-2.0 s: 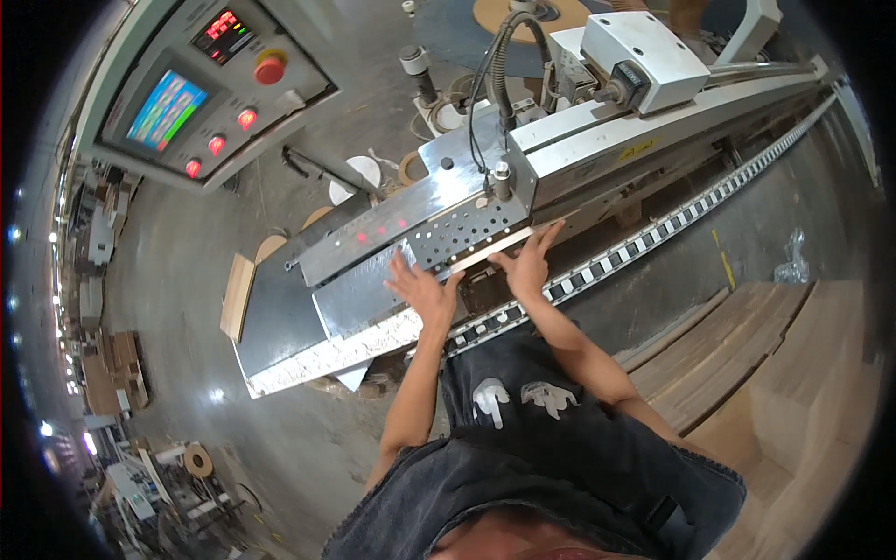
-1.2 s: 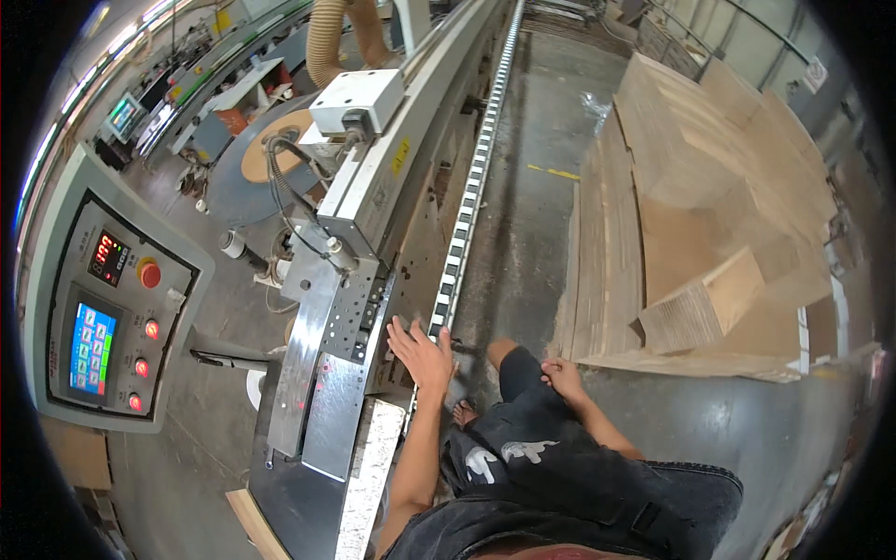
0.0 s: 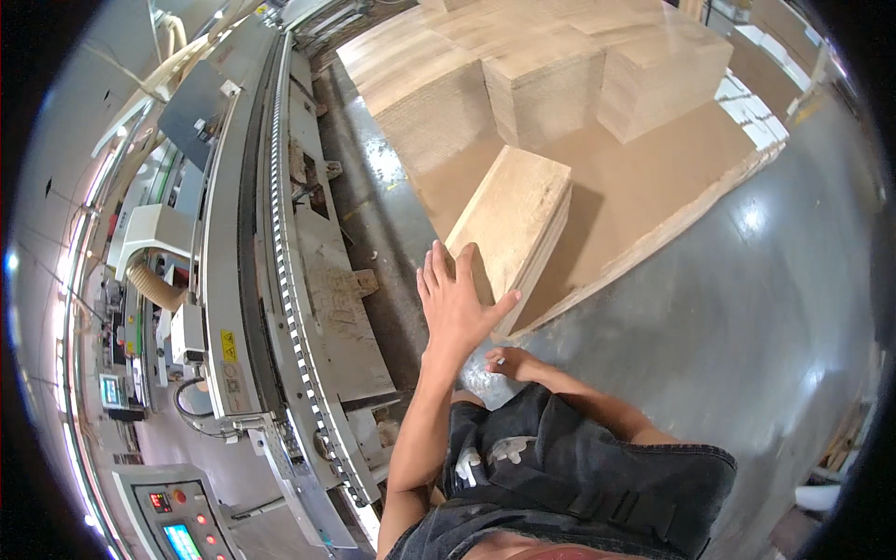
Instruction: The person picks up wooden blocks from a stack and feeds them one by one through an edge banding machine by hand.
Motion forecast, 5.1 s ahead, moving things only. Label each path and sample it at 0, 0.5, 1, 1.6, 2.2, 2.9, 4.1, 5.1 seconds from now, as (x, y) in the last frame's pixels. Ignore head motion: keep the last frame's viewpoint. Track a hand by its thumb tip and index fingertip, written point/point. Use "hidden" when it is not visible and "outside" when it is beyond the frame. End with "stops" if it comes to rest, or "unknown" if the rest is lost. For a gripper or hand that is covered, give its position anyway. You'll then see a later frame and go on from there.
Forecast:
light wooden board: (510, 221) (422, 296) (355, 481) (326, 486) (318, 480) (308, 437) hidden hidden
left hand: (510, 293)/(468, 246) (444, 383)/(400, 350) (401, 509)/(378, 513) (357, 508)/(335, 508) (352, 506)/(330, 509) (337, 466)/(328, 483) (347, 421)/(332, 420) (490, 319)/(446, 272)
right hand: (484, 368)/(489, 358) (465, 385)/(461, 380) (374, 464)/(375, 461) (351, 489)/(336, 451) (342, 490)/(323, 448) (323, 444)/(305, 403) (543, 395)/(559, 395) (523, 353)/(523, 348)

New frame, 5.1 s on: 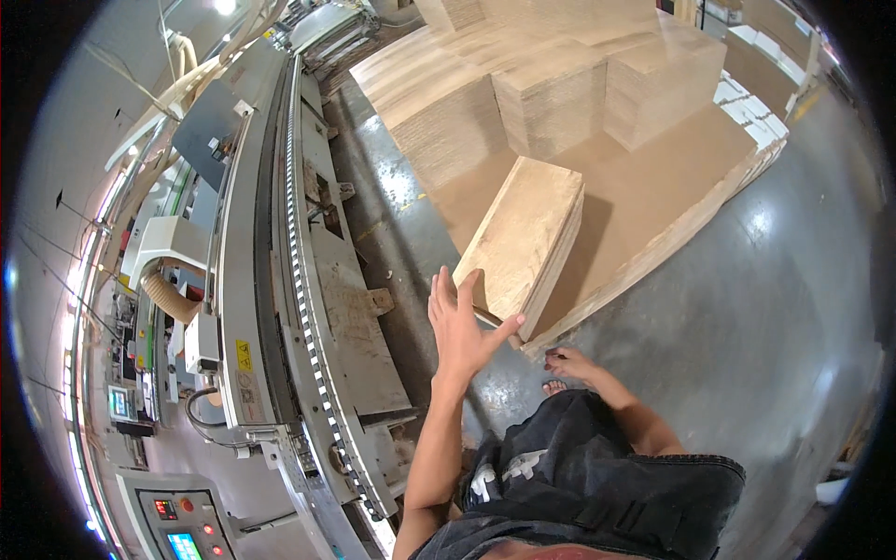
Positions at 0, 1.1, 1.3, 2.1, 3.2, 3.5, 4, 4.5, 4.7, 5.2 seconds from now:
light wooden board: (521, 235) (499, 264) (449, 316) (350, 518) (323, 492) (317, 463) (317, 432) hidden hidden hidden
left hand: (515, 318)/(472, 272) (490, 348)/(450, 306) (458, 391)/(414, 351) (400, 539)/(371, 542) (369, 518)/(350, 526) (358, 495)/(349, 506) (339, 448)/(333, 463) (384, 432)/(363, 430) (388, 442)/(368, 436) (394, 436)/(370, 429)
right hand: (545, 360)/(544, 357) (527, 326)/(507, 325) (513, 333)/(493, 328) (368, 500)/(367, 478) (360, 492)/(339, 457) (350, 466)/(330, 432) (334, 416)/(318, 387) (484, 370)/(482, 355) (563, 399)/(570, 387) (601, 431)/(607, 425)

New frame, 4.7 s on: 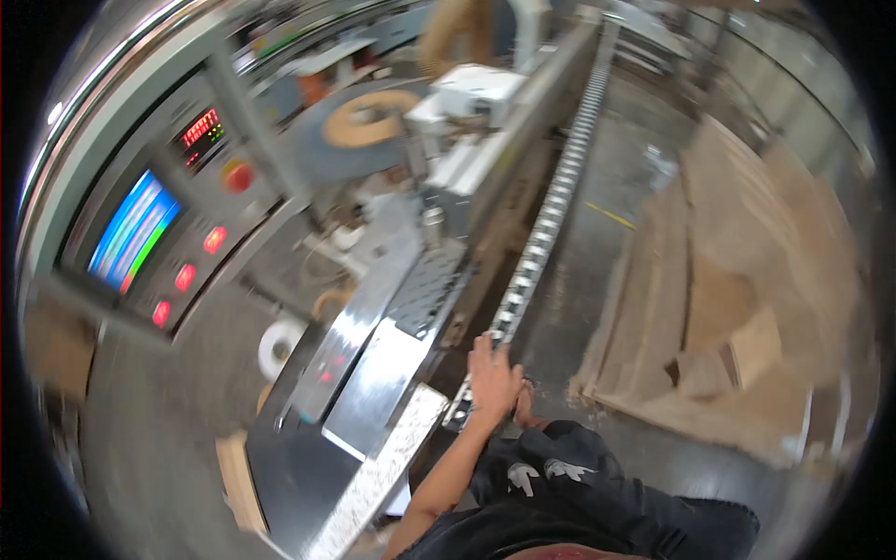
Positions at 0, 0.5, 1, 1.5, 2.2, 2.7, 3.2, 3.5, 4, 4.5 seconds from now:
light wooden board: (756, 347) (756, 347) (756, 347) (733, 362) (471, 413) (398, 385) (385, 369) (394, 358) (425, 311) (456, 282)
left hand: (519, 367)/(504, 344) (541, 369)/(531, 345) (721, 387)/(731, 341) (684, 407)/(701, 358) (474, 482)/(439, 456) (404, 443)/(373, 416) (389, 422)/(364, 405) (392, 424)/(351, 417) (372, 421)/(342, 420) (378, 397)/(339, 407)
right hand: (605, 449)/(611, 445) (593, 494)/(595, 493) (589, 484)/(587, 484) (703, 403)/(687, 394) (513, 371)/(505, 366) (421, 384)/(435, 345) (400, 406)/(431, 351) (401, 401)/(437, 345) (429, 348)/(458, 297) (459, 284)/(485, 236)

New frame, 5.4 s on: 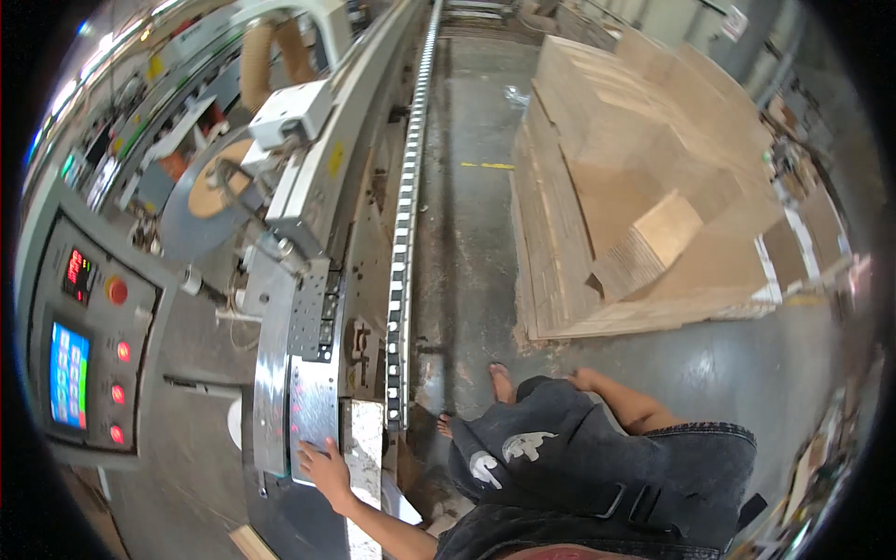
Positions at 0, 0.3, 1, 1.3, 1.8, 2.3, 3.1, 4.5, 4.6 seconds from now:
light wooden board: (668, 227) (668, 227) (668, 227) (638, 236) (457, 358) (334, 427) (311, 404) (334, 292) hidden
left hand: (329, 445)/(298, 444) (438, 362)/(411, 334) (633, 277)/(625, 228) (607, 294)/(592, 243) (473, 431)/(422, 410) (377, 474)/(330, 466) (347, 454)/(309, 448) (381, 338)/(345, 340) (385, 338)/(350, 335)
right hand: (553, 383)/(562, 382) (580, 417)/(584, 427) (596, 382)/(597, 382) (583, 342)/(577, 337) (480, 348)/(468, 351) (353, 418)/(358, 380) (340, 429)/(342, 368) (427, 273)/(432, 252) (464, 290)/(469, 272)

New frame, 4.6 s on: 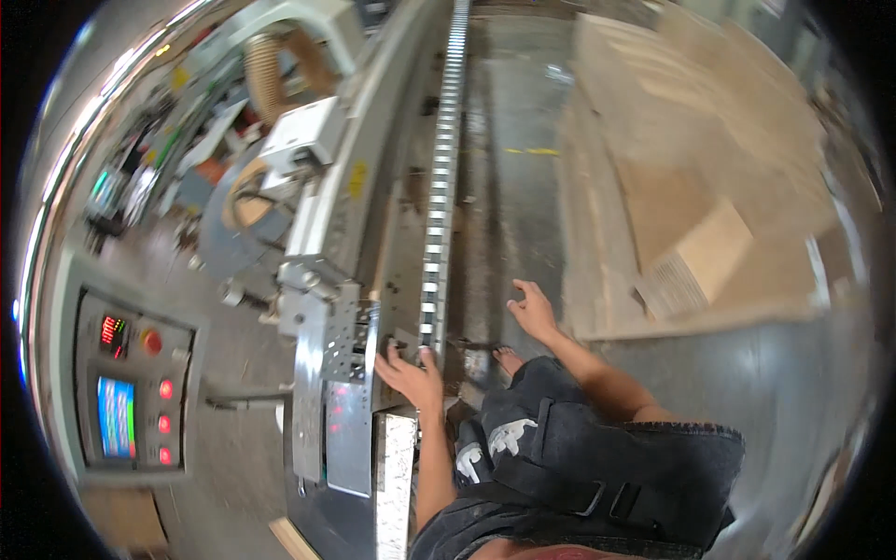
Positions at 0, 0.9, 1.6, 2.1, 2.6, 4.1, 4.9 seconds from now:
stack of wooden boards: (692, 265) (692, 265) (682, 267) (687, 258) (657, 295) (361, 540) (352, 555)
light wooden board: (714, 249) (714, 249) (697, 256) (698, 250) (668, 299) outside outside
left hand: (424, 350)/(389, 347) (598, 322)/(584, 307) (617, 278)/(615, 276) (628, 268)/(613, 282) (581, 313)/(573, 318) outside (365, 549)/(326, 551)
right hand: (507, 300)/(514, 280) (700, 308)/(691, 303) (710, 236)/(699, 239) (712, 229)/(700, 233) (688, 253)/(671, 258) (316, 493)/(326, 496) (403, 475)/(401, 470)

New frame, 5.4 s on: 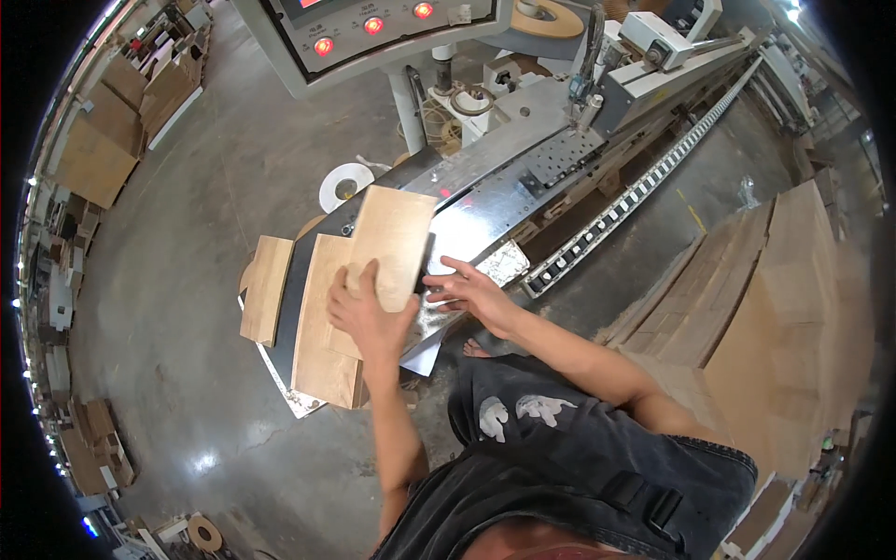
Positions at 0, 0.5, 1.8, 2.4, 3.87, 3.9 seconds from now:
light wooden board: (381, 269) (493, 227) (542, 189) (572, 167) hidden hidden
light wooden board: (325, 322) (325, 322) (325, 322) (325, 322) (418, 276) (432, 275)
left hand: (413, 299)/(376, 263) (507, 255)/(495, 223) (543, 245)/(532, 228) (573, 250)/(566, 228) (434, 326)/(402, 284) (446, 320)/(419, 279)
right hand: (447, 279)/(443, 260) (506, 256)/(523, 232) (533, 210)/(572, 186) (574, 172)/(609, 151) (549, 219)/(554, 206) (552, 218)/(556, 205)

